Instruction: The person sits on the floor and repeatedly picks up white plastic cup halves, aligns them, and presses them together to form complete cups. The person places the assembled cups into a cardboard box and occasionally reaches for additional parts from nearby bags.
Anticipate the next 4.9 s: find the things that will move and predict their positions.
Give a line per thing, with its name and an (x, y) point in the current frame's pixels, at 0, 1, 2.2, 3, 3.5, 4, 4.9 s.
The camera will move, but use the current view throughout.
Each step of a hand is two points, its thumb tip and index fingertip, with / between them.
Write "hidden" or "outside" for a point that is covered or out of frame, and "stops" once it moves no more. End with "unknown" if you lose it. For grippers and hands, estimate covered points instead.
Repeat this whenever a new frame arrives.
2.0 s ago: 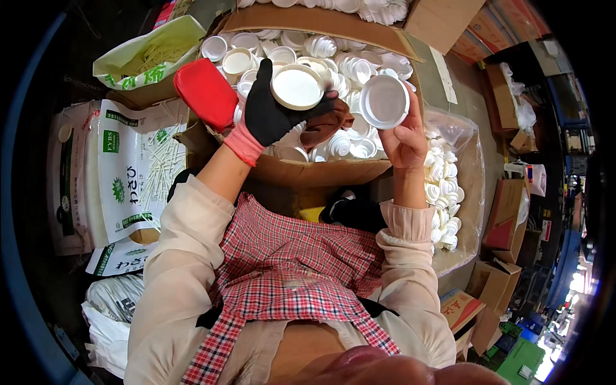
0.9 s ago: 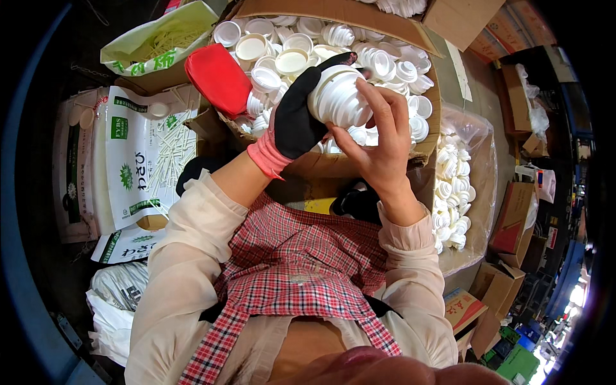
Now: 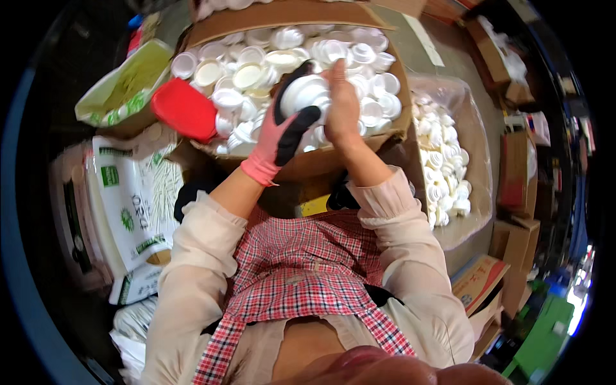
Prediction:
cream plastic cup base: (248, 76) (241, 79) (242, 91) (265, 94) (261, 108) (257, 104) (409, 94)
white swirled cup top: hidden hidden (295, 80) (303, 103) (285, 103) (283, 104) (410, 91)
left hand: (311, 108)/(304, 79) (187, 82)/(196, 72) (215, 83)/(250, 61) (261, 81)/(279, 63) (296, 119)/(285, 75) (283, 105)/(285, 79) (245, 77)/(265, 60)
right hand: (335, 63)/(310, 76) (259, 86)/(255, 82) (302, 103)/(304, 60) (307, 138)/(304, 83) (293, 126)/(282, 88) (291, 127)/(277, 89) (403, 112)/(412, 99)

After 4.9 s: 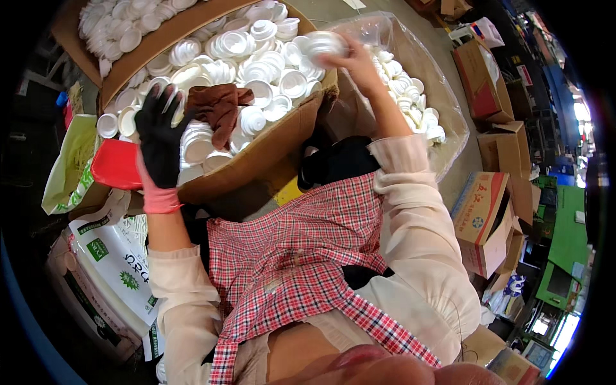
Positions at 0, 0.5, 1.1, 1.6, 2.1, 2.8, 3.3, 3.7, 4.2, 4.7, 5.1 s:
cream plastic cup base: hidden hidden hidden (127, 124) (148, 123) (168, 120) (161, 127) (180, 122) (217, 106) hidden hidden
white swirled cup top: hidden hidden hidden (164, 97) (211, 85) (180, 114) (171, 120) (192, 115) (221, 104) hidden hidden
left hand: (146, 115)/(160, 88) (113, 132)/(120, 112) (125, 128)/(123, 119) (107, 137)/(122, 113) (117, 132)/(147, 94) (204, 122)/(159, 94) (176, 130)/(153, 96) (194, 127)/(174, 90) (158, 124)/(170, 94) (117, 135)/(121, 114) (110, 140)/(126, 124)
right hand: (325, 69)/(331, 52) (320, 63)/(322, 52) (164, 86)/(158, 73) (178, 113)/(165, 89) (212, 63)/(207, 64) (195, 135)/(166, 103) (191, 138)/(158, 110) (196, 62)/(186, 87) (230, 97)/(229, 72) (351, 68)/(359, 60) (185, 117)/(185, 114)

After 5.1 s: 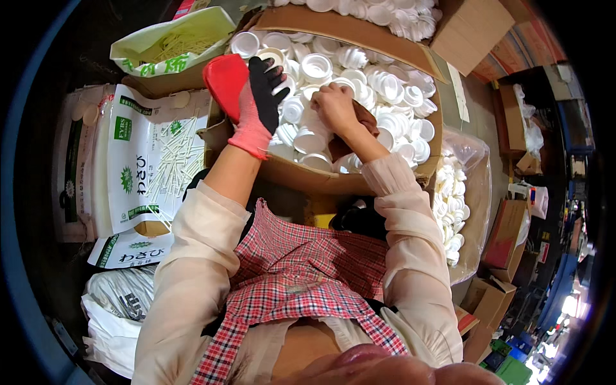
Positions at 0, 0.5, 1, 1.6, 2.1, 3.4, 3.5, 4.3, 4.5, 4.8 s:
cream plastic cup base: (311, 94) (253, 72) (281, 76) (331, 102) (345, 106) (338, 108) (341, 109) (327, 98) (327, 101) (346, 120)
white swirled cup top: hidden hidden (340, 75) (374, 109) (376, 115) (349, 114) (351, 113) (326, 92) (323, 96) (344, 110)
brown cloth: (354, 127) (354, 127) (354, 127) (354, 127) (354, 127) (354, 127) (354, 127) (354, 127) (347, 126) (373, 137)
left hand: (254, 62)/(270, 63) (226, 55)/(255, 51) (245, 51)/(286, 48) (293, 64)/(349, 76) (329, 91)/(347, 78) (354, 126)/(352, 80) (355, 130)/(355, 82) (322, 98)/(325, 84) (321, 100)/(322, 83) (346, 126)/(341, 108)
right hand: (314, 105)/(315, 102) (316, 76)/(317, 66) (354, 94)/(350, 85) (386, 120)/(393, 90) (366, 137)/(389, 94) (353, 132)/(373, 95) (372, 121)/(375, 94) (374, 107)/(377, 98) (358, 125)/(368, 116) (376, 120)/(376, 108)

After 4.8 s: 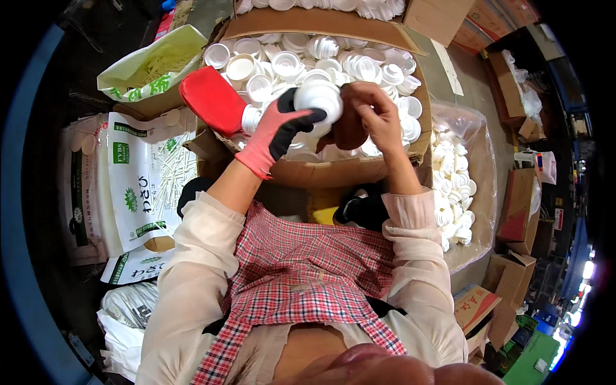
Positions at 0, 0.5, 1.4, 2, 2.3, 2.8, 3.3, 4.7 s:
cream plastic cup base: (316, 108) (326, 129) (314, 106) (305, 89) (314, 101) (308, 93) (308, 94) (322, 97)
white swirled cup top: (319, 99) (331, 127) (331, 134) (308, 85) (318, 99) (311, 91) (312, 91) (324, 109)
brown cloth: (348, 120) (350, 135) (345, 140) (333, 122) (335, 127) (328, 127) (318, 138) (337, 135)
left hand: (321, 115)/(316, 98) (337, 140)/(331, 118) (335, 143)/(328, 110) (303, 92)/(303, 77) (321, 114)/(314, 86) (306, 97)/(309, 82) (301, 96)/(309, 89) (334, 121)/(312, 86)
right hand: (355, 103)/(352, 91) (348, 117)/(346, 111) (342, 125)/(323, 120) (349, 108)/(344, 96) (350, 110)/(341, 98) (344, 110)/(336, 94) (322, 128)/(313, 114) (340, 95)/(331, 94)

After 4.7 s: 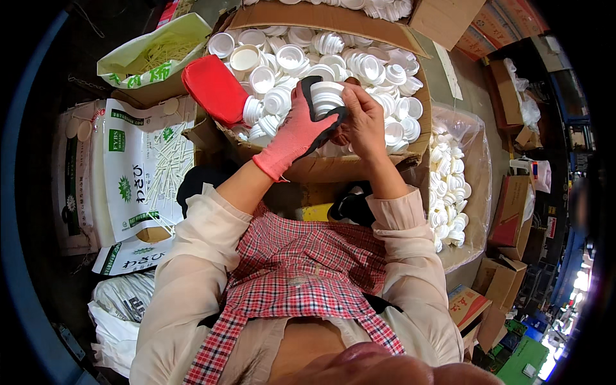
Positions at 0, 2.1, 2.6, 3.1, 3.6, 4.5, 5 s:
cream plastic cup base: (245, 59) (252, 56) (213, 66) (267, 78) (291, 75) (301, 84) (306, 86)
white swirled cup top: (262, 79) hidden hidden (325, 69) (367, 85) (325, 97) (324, 93)
brown cloth: (342, 130) (342, 113) stops
left hand: (338, 116)/(317, 80) (189, 65)/(203, 57) (165, 64)/(209, 39) (219, 54)/(284, 45) (275, 68)/(305, 59) (300, 87)/(318, 67) (284, 79)/(316, 59)
right hand: (346, 91)/(336, 89) (255, 71)/(256, 67) (275, 71)/(269, 67) (349, 77)/(348, 52) (396, 82)/(381, 68) (321, 121)/(340, 77) (316, 123)/(338, 77)

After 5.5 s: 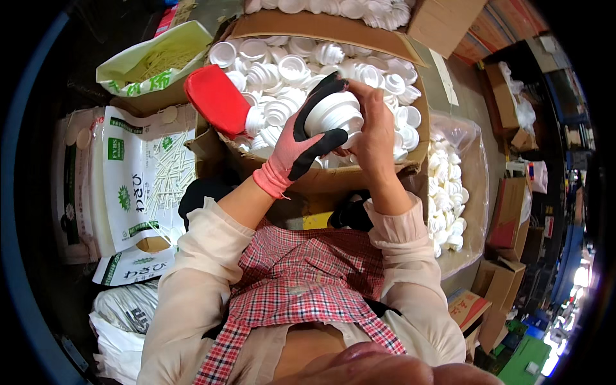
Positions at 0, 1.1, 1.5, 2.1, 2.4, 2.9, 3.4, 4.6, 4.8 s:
cream plastic cup base: hidden hidden (189, 108) (196, 103) (170, 108) (172, 114) (156, 73) hidden hidden
cream plastic cup base: (169, 115) (169, 115) (169, 115) (169, 115) (169, 115) (164, 126) (144, 78) hidden hidden
cream plastic cup base: (83, 139) (83, 139) (83, 139) (83, 139) (83, 139) (83, 139) hidden (110, 121) (178, 94)
left hand: (343, 134)/(337, 86) (171, 74)/(187, 50) (121, 180)/(123, 177) (209, 104)/(191, 107) (184, 109)/(175, 113) (181, 123)/(169, 128) (184, 103)/(173, 85) (119, 123)/(107, 107) (187, 103)/(181, 67)
right hand: (373, 90)/(343, 89) (422, 152)/(427, 144) (329, 159)/(326, 148) (324, 168)/(326, 168) (326, 170)/(329, 171) (328, 169)/(330, 172) (325, 163)/(326, 164) (331, 165)/(331, 166) (325, 159)/(326, 161)

